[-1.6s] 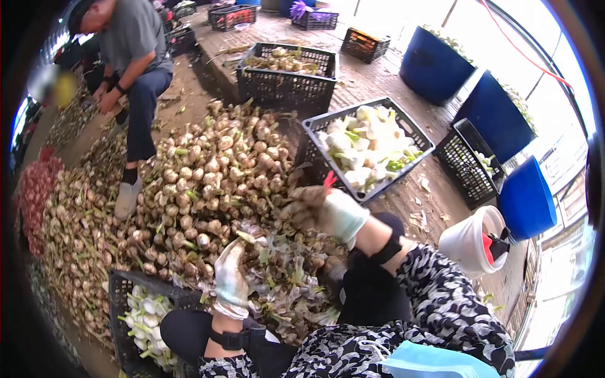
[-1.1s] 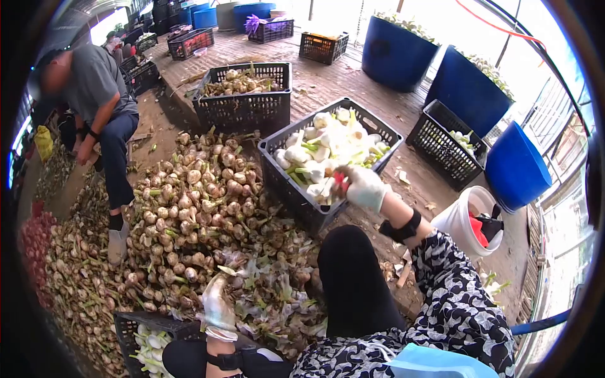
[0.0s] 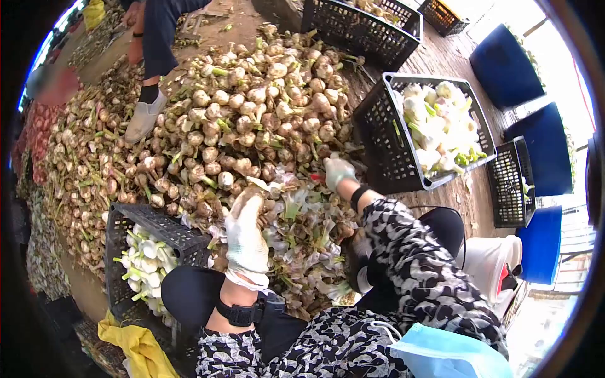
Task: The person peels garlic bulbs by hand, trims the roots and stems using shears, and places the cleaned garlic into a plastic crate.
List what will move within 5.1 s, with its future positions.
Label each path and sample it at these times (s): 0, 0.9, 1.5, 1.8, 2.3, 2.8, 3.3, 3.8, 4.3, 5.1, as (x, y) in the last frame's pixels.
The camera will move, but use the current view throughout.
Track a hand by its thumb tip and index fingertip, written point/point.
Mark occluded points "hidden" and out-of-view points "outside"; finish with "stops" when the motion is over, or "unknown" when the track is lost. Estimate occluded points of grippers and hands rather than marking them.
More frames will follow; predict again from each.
small red-handled cutting tool: (317, 177) (344, 247) (369, 200) (360, 204) (364, 195) (346, 226) (352, 210) (336, 221) (362, 202) (344, 222)
garlic bulb with green stem: hidden (332, 205) (312, 213) (313, 212) (314, 218) (304, 214) (306, 223) (301, 230) (299, 229) (301, 221)
left hand: (255, 198)/(258, 187) (291, 220)/(306, 211) (325, 233)/(301, 194) (331, 227)/(303, 189) (332, 231)/(313, 198) (313, 222)/(291, 194) (332, 232)/(305, 196) (307, 245)/(296, 203) (304, 245)/(295, 201) (299, 239)/(293, 198)
right hand: (331, 176)/(331, 171) (325, 227)/(329, 179) (338, 201)/(327, 191) (330, 201)/(326, 196) (334, 215)/(327, 208) (337, 210)/(329, 201) (336, 214)/(328, 208) (342, 227)/(324, 211) (329, 206)/(322, 200) (323, 218)/(320, 212)

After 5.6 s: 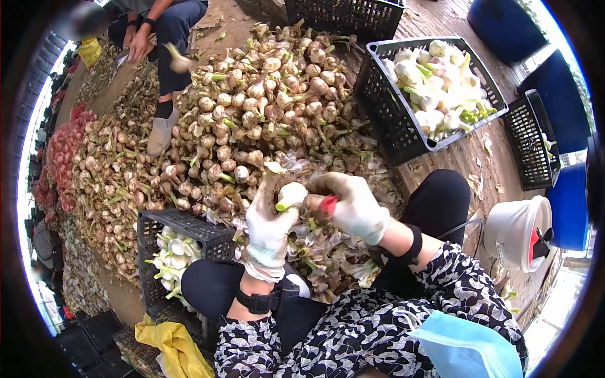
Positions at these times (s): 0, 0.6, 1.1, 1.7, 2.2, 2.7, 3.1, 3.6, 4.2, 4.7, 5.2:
small red-handled cutting tool: (328, 204) (330, 188) (319, 203) (326, 180) (321, 196) (329, 185) (326, 177) (319, 207) (342, 140) (288, 143) (272, 140)
garlic bulb with green stem: (293, 195) (290, 203) (280, 210) (278, 211) (277, 217) (270, 218) (273, 216) (263, 217) (326, 152) hidden hidden
left hand: (296, 210)/(284, 174) (278, 193)/(288, 176) (253, 188)/(280, 183) (245, 190)/(273, 191) (245, 192)/(268, 185) (235, 200)/(267, 188) (266, 198)/(276, 190) (242, 191)/(257, 181) (299, 211)/(284, 193) (265, 206)/(268, 202) (228, 204)/(230, 196)
right hand: (312, 195)/(314, 188) (300, 195)/(302, 192) (298, 202)/(295, 197) (315, 186)/(310, 189) (295, 209)/(292, 200) (298, 200)/(295, 195) (297, 197)/(292, 201) (314, 209)/(316, 200) (327, 142)/(307, 137) (286, 151)/(289, 153) (269, 154)/(265, 155)

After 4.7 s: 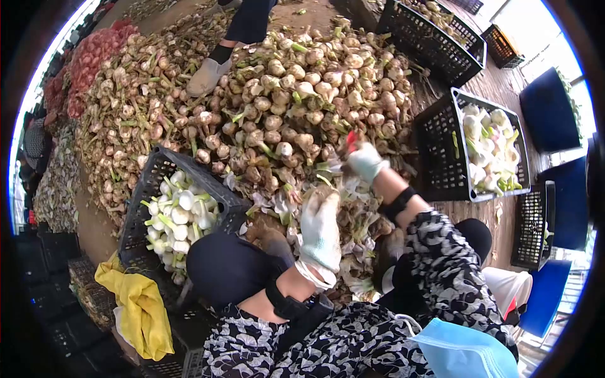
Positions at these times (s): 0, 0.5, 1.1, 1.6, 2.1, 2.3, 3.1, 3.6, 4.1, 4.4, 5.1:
small red-handled cutting tool: (351, 141) (340, 132) (449, 176) (423, 183) (411, 183) (408, 180) (406, 184) (424, 179) (380, 212) (405, 194) (414, 187)
garlic bulb with green stem: hidden hidden (371, 183) (380, 184) (367, 186) (370, 187) (365, 187) (381, 183) (376, 194) (375, 196) (375, 186)
left hand: (332, 195)/(333, 191) (291, 177)/(294, 169) (385, 197)/(372, 168) (401, 209)/(374, 163) (376, 184)/(364, 162) (393, 205)/(376, 164) (349, 174)/(361, 171) (378, 184)/(367, 166) (375, 209)/(369, 168) (376, 212)/(371, 174) (377, 205)/(371, 170)
right hand: (347, 147)/(346, 151) (331, 144)/(326, 142) (414, 184)/(403, 172) (398, 173)/(399, 170) (395, 187)/(392, 183) (389, 190)/(389, 192) (384, 195)/(384, 188) (406, 184)/(402, 182) (379, 213)/(381, 207) (387, 190)/(384, 181) (392, 187)/(385, 176)

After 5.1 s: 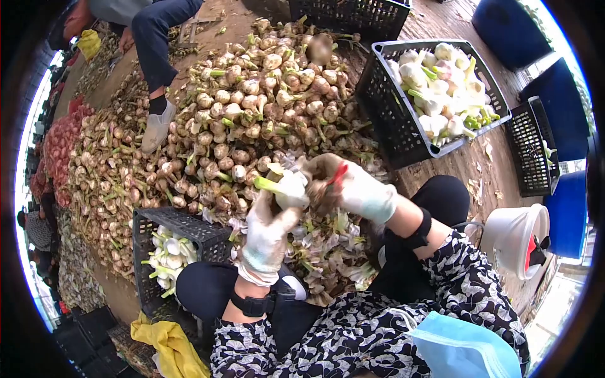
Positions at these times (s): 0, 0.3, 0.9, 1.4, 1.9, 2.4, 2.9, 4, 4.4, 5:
small red-handled cutting tool: (338, 176) (347, 147) (317, 197) (314, 189) (323, 182) (317, 180) (317, 203) (332, 196) (308, 198) (316, 201)
garlic bulb with green stem: (292, 191) (292, 206) (285, 200) (285, 212) (286, 219) (284, 221) (277, 225) (264, 209) (271, 208) (263, 201)
left hand: (296, 211)/(285, 176) (296, 227)/(285, 178) (284, 199)/(263, 173) (265, 197)/(265, 173) (265, 203)/(269, 169) (258, 207)/(256, 171) (252, 191)/(285, 179) (237, 191)/(257, 180) (262, 194)/(257, 175) (231, 182)/(248, 172)
right hand: (307, 187)/(306, 174) (325, 159)/(317, 161) (311, 188)/(302, 179) (295, 200)/(295, 188) (284, 191)/(286, 186) (290, 196)/(287, 198) (290, 217)/(277, 203) (301, 223)/(293, 216) (295, 203)/(290, 195) (316, 197)/(306, 170)

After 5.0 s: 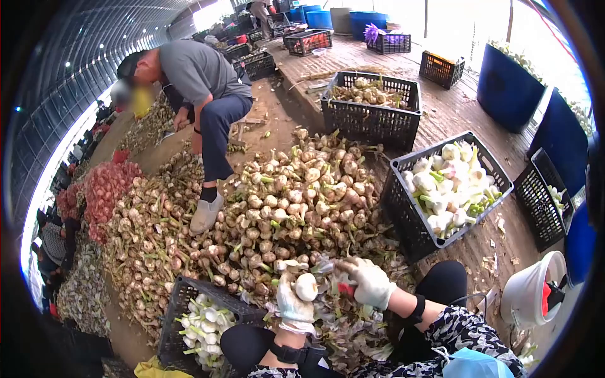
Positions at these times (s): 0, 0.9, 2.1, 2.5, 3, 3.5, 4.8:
small red-handled cutting tool: (345, 288) (327, 275) (379, 230) (316, 217) (312, 223) (356, 262) (350, 277)
garlic bulb with green stem: (305, 286) (298, 289) (348, 230) hidden hidden hidden hidden
garlic bulb with green stem: hidden hidden hidden hidden (284, 247) (316, 280) (317, 280)
left hand: (282, 271)/(296, 265) (265, 276)/(280, 276) (239, 298)/(239, 285) (253, 290)/(255, 281) (264, 280)/(272, 273) (326, 290)/(298, 266) (323, 285)/(314, 267)
right hand: (345, 285)/(339, 266) (319, 266)/(301, 262) (335, 240)/(336, 232) (313, 221)/(315, 215) (299, 238)/(295, 236) (329, 267)/(326, 266) (337, 277)/(331, 269)

